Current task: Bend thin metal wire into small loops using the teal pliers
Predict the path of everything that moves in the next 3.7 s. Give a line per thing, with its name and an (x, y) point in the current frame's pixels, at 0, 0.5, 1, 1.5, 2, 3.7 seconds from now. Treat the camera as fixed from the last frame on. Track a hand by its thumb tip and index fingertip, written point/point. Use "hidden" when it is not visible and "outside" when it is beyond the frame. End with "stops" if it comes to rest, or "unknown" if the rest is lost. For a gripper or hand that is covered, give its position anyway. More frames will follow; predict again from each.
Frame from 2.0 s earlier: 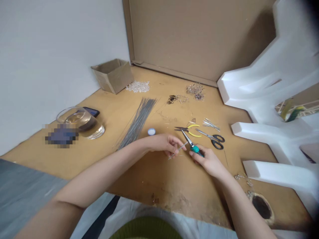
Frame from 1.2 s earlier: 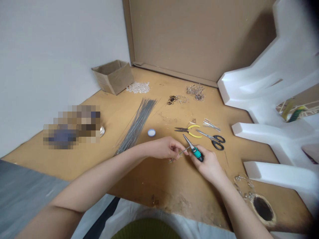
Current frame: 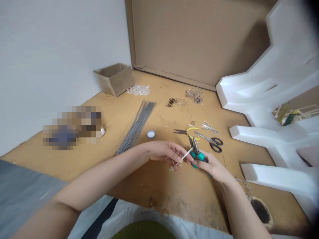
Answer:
teal-handled pliers: (197, 153) (198, 152) (198, 151) (197, 151) (200, 150) (187, 154)
left hand: (183, 163)/(193, 161) (183, 162)/(193, 160) (182, 161)/(192, 159) (182, 160)/(191, 159) (183, 161)/(190, 160) (156, 110)/(157, 110)
right hand: (193, 162)/(192, 162) (194, 159)/(191, 158) (197, 158)/(194, 156) (196, 156)/(194, 152) (196, 154)/(193, 153) (192, 159)/(190, 150)

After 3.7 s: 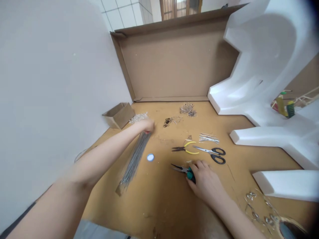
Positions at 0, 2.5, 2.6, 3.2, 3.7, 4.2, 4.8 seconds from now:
long thin metal wire: hidden hidden hidden (172, 93) (174, 94) (175, 105) hidden
left hand: (151, 133)/(151, 133) (175, 142)/(178, 137) (185, 134)/(188, 132) (183, 119)/(187, 126) (183, 123)/(185, 129) (183, 123)/(184, 126) (183, 133)/(185, 135)
right hand: (191, 177)/(188, 167) (183, 141)/(182, 142) (183, 141)/(182, 142) (211, 133)/(211, 137) (207, 133)/(208, 136) (187, 135)/(188, 135) (181, 142)/(183, 145)

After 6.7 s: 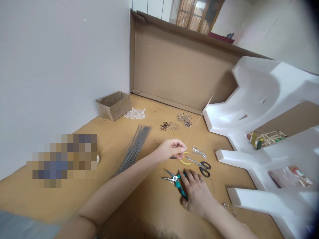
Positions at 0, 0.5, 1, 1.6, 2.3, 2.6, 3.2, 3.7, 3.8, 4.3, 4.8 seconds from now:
teal-handled pliers: (178, 182) (192, 171) (196, 168) (194, 164) (193, 163) (193, 164) (194, 165) (192, 168) (190, 170) (182, 177) (182, 179)
long thin metal wire: (196, 123) (198, 114) (193, 128) (187, 145) (180, 160) (179, 161) (181, 161) (174, 165) (176, 156) (179, 156) (179, 157)
left hand: (187, 150)/(185, 150) (183, 147)/(183, 148) (185, 149)/(183, 150) (184, 154)/(184, 156) (186, 158)/(185, 160) (187, 158)/(185, 160) (185, 160)/(184, 162) (176, 165)/(175, 167) (178, 157)/(177, 158) (183, 155)/(182, 156) (184, 158)/(182, 158)
right hand: (186, 198)/(180, 172) (203, 184)/(186, 171) (204, 180)/(189, 164) (196, 175)/(188, 162) (195, 173)/(187, 164) (194, 172)/(187, 165) (192, 173)/(189, 170) (193, 175)/(191, 172) (193, 177)/(190, 174) (187, 183)/(185, 182) (187, 186)/(184, 185)

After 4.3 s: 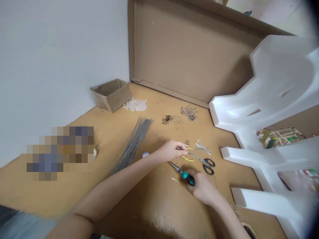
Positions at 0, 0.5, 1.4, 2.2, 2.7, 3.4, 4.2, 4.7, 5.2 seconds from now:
teal-handled pliers: (184, 175) (184, 177) (207, 185) (207, 175) (205, 175) stops
long thin metal wire: (182, 155) (183, 155) (184, 156) (195, 162) (191, 172) (189, 174) stops
left hand: (188, 154)/(186, 154) (188, 157)/(186, 156) (186, 156)/(186, 157) (197, 166)/(194, 166) (197, 171)/(197, 171) (198, 173)/(198, 173) stops
right hand: (190, 183)/(188, 182) (190, 186)/(187, 185) (211, 195)/(204, 181) (207, 184)/(202, 179) (207, 185)/(200, 180) (206, 185)/(199, 180) (206, 185)/(199, 181) stops

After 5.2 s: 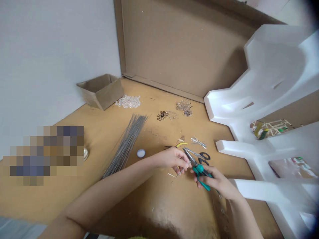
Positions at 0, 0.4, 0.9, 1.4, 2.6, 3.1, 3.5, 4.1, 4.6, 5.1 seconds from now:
teal-handled pliers: (198, 169) (198, 169) (192, 168) (202, 163) (185, 177) (184, 177) (184, 177) (202, 186) (208, 176) (201, 177)
long thin metal wire: (184, 169) (183, 168) (178, 166) (181, 163) (182, 159) (184, 160) (181, 158) (180, 154) (188, 160) (183, 176)
left hand: (191, 167)/(190, 168) (191, 167)/(189, 167) (186, 166)/(183, 165) (187, 165)/(184, 164) (187, 156)/(187, 156) (189, 157)/(188, 158) (188, 153)/(188, 158) (183, 153)/(183, 155) (192, 165)/(193, 165) (193, 175)/(195, 174)
right hand: (200, 179)/(196, 177) (199, 179)/(195, 177) (194, 177)/(192, 175) (202, 171)/(199, 167) (193, 186)/(189, 180) (189, 185)/(184, 176) (191, 186)/(184, 174) (207, 196)/(199, 178) (206, 186)/(201, 180) (205, 187)/(197, 182)

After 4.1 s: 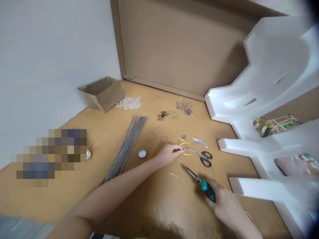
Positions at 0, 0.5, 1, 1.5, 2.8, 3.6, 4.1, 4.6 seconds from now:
teal-handled pliers: (204, 185) (209, 175) (202, 176) (202, 176) (201, 169) (194, 182) stops
long thin metal wire: (181, 153) (188, 159) (183, 175) (183, 178) (183, 176) hidden hidden hidden
left hand: (183, 152)/(184, 154) (192, 164)/(193, 164) (193, 174)/(195, 174) (193, 176)/(196, 177) (188, 178)/(189, 179) (207, 139)/(206, 140) (203, 145)/(204, 140) (204, 141)/(205, 140)
right hand: (209, 195)/(201, 178) (207, 185)/(203, 179) (206, 186)/(198, 181) (204, 186)/(198, 184) (202, 179)/(200, 175) (199, 191)/(194, 184) (199, 194)/(195, 187) (201, 192)/(194, 184)

